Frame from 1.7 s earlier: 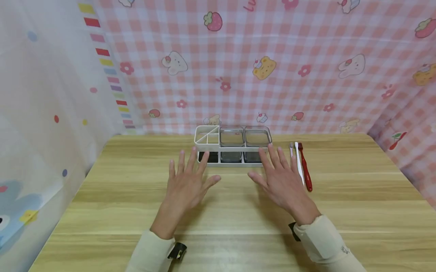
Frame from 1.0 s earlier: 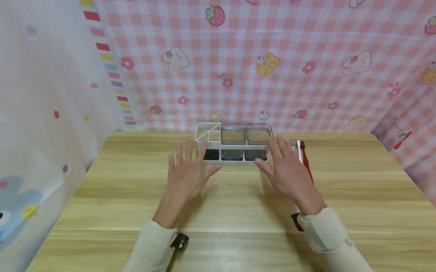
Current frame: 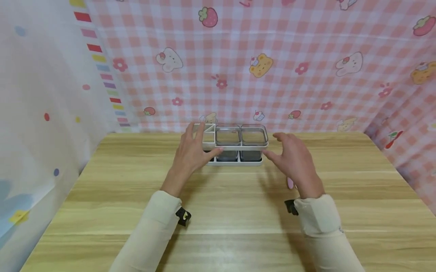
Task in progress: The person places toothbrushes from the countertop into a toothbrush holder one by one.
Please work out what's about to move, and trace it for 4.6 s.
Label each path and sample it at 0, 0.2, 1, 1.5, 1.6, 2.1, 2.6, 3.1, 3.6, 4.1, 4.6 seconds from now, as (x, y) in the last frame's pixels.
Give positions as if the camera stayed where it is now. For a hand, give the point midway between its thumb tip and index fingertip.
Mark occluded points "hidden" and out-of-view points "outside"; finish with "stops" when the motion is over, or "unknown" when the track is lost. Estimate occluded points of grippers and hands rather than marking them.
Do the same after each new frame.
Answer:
red toothbrush: (301, 165) (301, 165) (301, 165) (302, 165) (302, 165) (302, 165) (307, 161) (311, 152) (306, 138) (295, 121) (278, 109)
right hand: (266, 143) (272, 141) (295, 141) (295, 150) (295, 152) (295, 157) (302, 153) (309, 145) (305, 133) (295, 116) (279, 105)

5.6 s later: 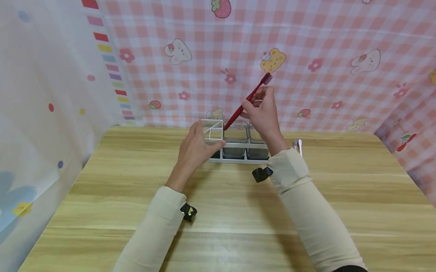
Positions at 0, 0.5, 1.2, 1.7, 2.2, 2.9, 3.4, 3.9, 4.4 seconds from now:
red toothbrush: (247, 102) (241, 102) (236, 106) (230, 112) (226, 118) (223, 123) (221, 129) stops
right hand: (245, 98) (240, 98) (235, 102) (229, 108) (226, 112) (223, 118) (221, 123) (220, 128) (228, 121)

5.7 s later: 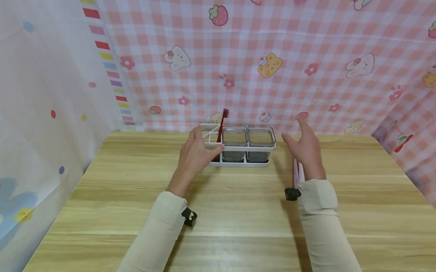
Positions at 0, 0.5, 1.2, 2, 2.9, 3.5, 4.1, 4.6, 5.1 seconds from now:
white toothbrush: (301, 171) (301, 171) (300, 166) (303, 163) (301, 143) (300, 128) (294, 115) (280, 109) (264, 110)
right hand: (287, 125) (294, 141) (294, 154) (299, 152) (301, 136) (300, 121) (295, 110) (282, 103) (267, 105)

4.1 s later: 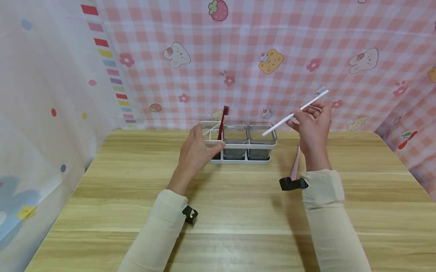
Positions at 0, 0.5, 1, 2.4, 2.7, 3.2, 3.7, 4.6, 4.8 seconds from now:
white toothbrush: (296, 113) (281, 106) (265, 108) (243, 113) (241, 113) (236, 116) (230, 120) (226, 125) (224, 129)
right hand: (296, 107) (283, 100) (268, 102) (244, 108) (242, 108) (236, 110) (230, 114) (226, 119) (225, 121)

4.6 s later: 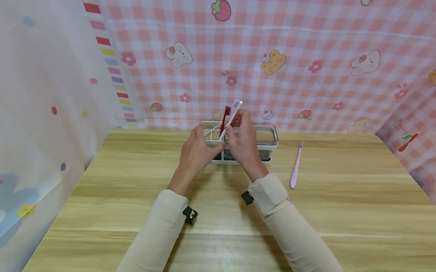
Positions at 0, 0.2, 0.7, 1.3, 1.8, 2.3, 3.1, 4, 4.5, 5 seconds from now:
white toothbrush: (228, 125) (225, 129) (223, 132) (223, 134) stops
right hand: (228, 119) (227, 121) (223, 125) (222, 129) (221, 131) (224, 130) (243, 127) (272, 121) (282, 121) (292, 129)

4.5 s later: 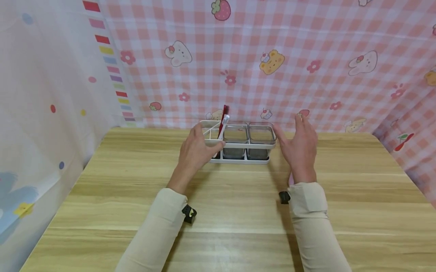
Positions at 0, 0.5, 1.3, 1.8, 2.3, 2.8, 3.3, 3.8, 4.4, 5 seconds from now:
pink toothbrush: (291, 179) (291, 179) (294, 165) (295, 165) (296, 164) (297, 159) (300, 148) (300, 138) (299, 122) (296, 110)
right hand: (281, 121) (290, 128) (287, 151) (292, 159) (293, 155) (297, 148) (301, 139) (303, 129) (302, 114) (299, 103)

